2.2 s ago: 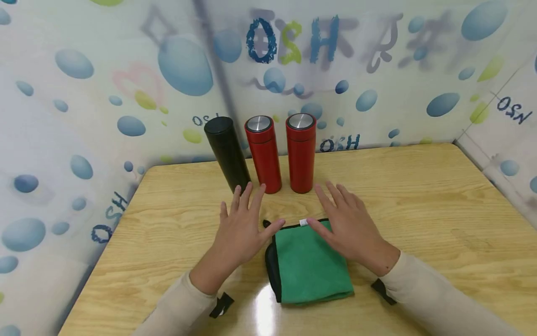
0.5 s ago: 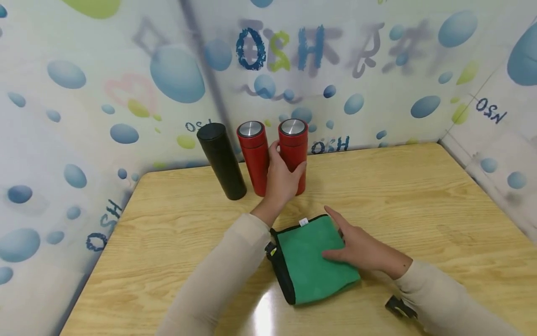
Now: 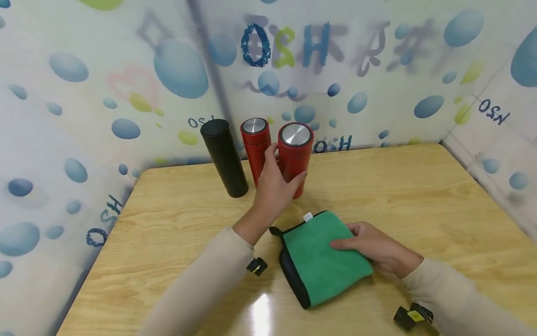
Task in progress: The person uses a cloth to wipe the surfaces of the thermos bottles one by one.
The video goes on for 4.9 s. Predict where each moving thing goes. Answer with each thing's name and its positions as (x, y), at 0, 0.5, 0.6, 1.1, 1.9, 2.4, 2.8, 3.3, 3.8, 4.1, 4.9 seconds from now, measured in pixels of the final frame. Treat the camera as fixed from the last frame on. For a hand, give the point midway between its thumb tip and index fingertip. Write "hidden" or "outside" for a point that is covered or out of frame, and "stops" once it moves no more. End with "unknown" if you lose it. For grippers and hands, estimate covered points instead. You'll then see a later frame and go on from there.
red thermos bottle with silver top: (294, 162) (269, 185) (267, 188) (288, 211) (299, 220) (293, 215) (298, 216) (285, 210) (293, 214) (302, 218) (289, 210)
green cloth with black trim: (324, 259) (324, 231) (323, 220) (333, 205) (339, 221) (336, 225) (343, 221) (327, 230) (336, 227) (351, 214) (333, 229)
left hand: (289, 158) (265, 175) (264, 176) (284, 194) (293, 205) (288, 200) (291, 203) (281, 196) (288, 200) (295, 205) (283, 198)
right hand: (324, 240) (324, 213) (324, 206) (325, 190) (311, 220) (316, 219) (312, 224) (300, 225) (312, 219) (326, 212) (309, 228)

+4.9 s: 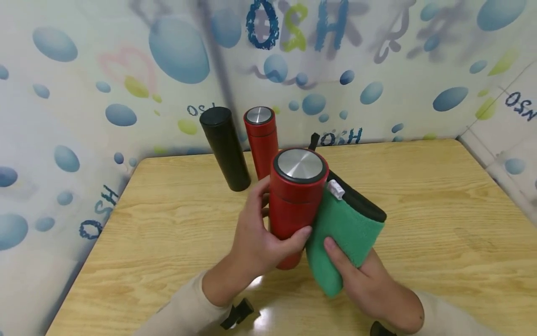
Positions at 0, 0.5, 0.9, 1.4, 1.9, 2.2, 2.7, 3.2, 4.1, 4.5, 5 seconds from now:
red thermos bottle with silver top: (294, 209) (301, 213) (300, 218) (298, 220) (296, 219) (295, 220) (299, 222) (298, 220) (302, 218) (299, 216) (303, 220)
green cloth with black trim: (342, 231) (349, 225) (351, 227) (348, 230) (345, 234) (345, 236) (352, 232) (348, 233) (351, 231) (348, 233) (353, 232)
left hand: (291, 200) (299, 204) (304, 208) (303, 209) (299, 206) (299, 207) (303, 212) (292, 214) (302, 208) (302, 207) (303, 211)

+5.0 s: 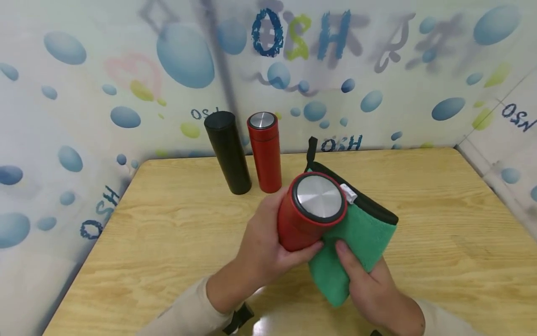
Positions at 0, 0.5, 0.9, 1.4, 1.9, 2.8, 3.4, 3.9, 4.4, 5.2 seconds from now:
red thermos bottle with silver top: (305, 222) (306, 225) (303, 222) (299, 219) (307, 217) (303, 218) (291, 215) (309, 221) (296, 213) (278, 224)
green cloth with black trim: (354, 235) (353, 237) (349, 241) (344, 242) (361, 232) (357, 235) (338, 241) (356, 233) (363, 205) (347, 214)
left hand: (305, 214) (308, 218) (300, 218) (299, 213) (306, 213) (304, 210) (296, 207) (309, 216) (297, 209) (292, 218)
right hand: (330, 233) (328, 233) (321, 240) (320, 239) (335, 234) (331, 238) (317, 236) (333, 230) (350, 205) (330, 214)

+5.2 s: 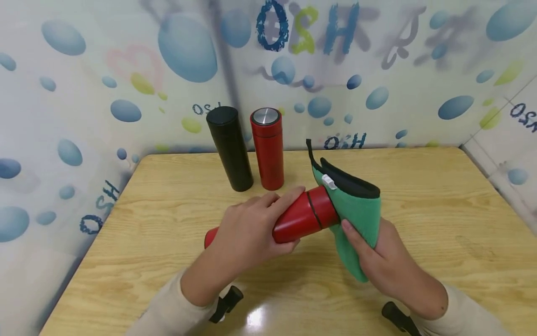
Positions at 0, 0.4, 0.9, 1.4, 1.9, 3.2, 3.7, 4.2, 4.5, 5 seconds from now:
red thermos bottle with silver top: (281, 223) (285, 226) (286, 226) (289, 229) (286, 228) (281, 221) (277, 221) (278, 225) (273, 223) (192, 175)
green cloth with black trim: (352, 215) (353, 222) (356, 221) (357, 222) (355, 224) (325, 238) (325, 243) (325, 245) (325, 244) (319, 251)
left hand: (295, 217) (296, 222) (297, 221) (299, 224) (298, 223) (291, 216) (291, 220) (289, 217) (272, 211) (189, 163)
right hand: (335, 214) (337, 219) (341, 217) (341, 218) (342, 220) (325, 214) (324, 218) (323, 220) (326, 220) (323, 228)

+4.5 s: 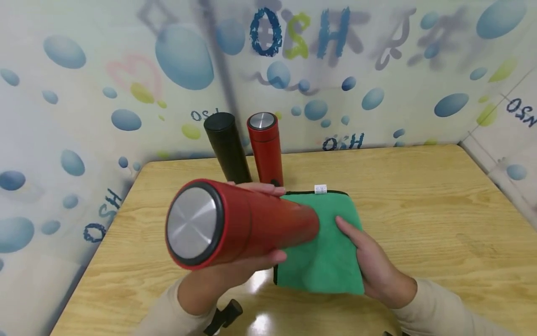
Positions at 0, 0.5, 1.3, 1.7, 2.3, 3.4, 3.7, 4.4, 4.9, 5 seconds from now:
red thermos bottle with silver top: (250, 225) (186, 182) (196, 163) stops
green cloth with black trim: (322, 245) (318, 252) (321, 263) (321, 265) (320, 266) (319, 272) (319, 271) (325, 233) (353, 209) (356, 213)
black thermos bottle: (228, 151) (228, 151) (228, 151) (228, 151) (228, 151) (230, 155) (224, 163) (259, 206) (298, 215) (300, 216)
left hand: (266, 213) (187, 169) (186, 148) (190, 147) (205, 161) (224, 147) (218, 154) (256, 196) (296, 203) (297, 206)
right hand: (323, 221) (321, 229) (320, 239) (320, 241) (319, 241) (316, 245) (317, 245) (331, 218) (346, 205) (346, 213)

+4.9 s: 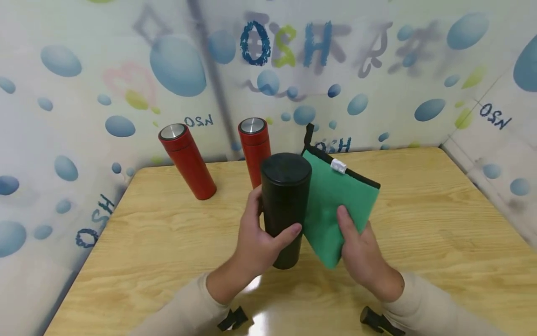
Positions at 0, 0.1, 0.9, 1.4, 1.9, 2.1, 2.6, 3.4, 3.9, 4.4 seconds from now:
green cloth with black trim: (336, 205) (339, 208) (325, 226) (332, 224) (331, 225) (334, 225) (327, 232) (325, 235) (335, 226) (334, 233)
left hand: (283, 201) (285, 204) (279, 208) (284, 211) (283, 210) (285, 211) (276, 210) (273, 210) (285, 210) (282, 212)
right hand: (330, 202) (330, 209) (306, 231) (311, 234) (312, 234) (314, 236) (306, 232) (305, 238) (315, 236) (316, 239)

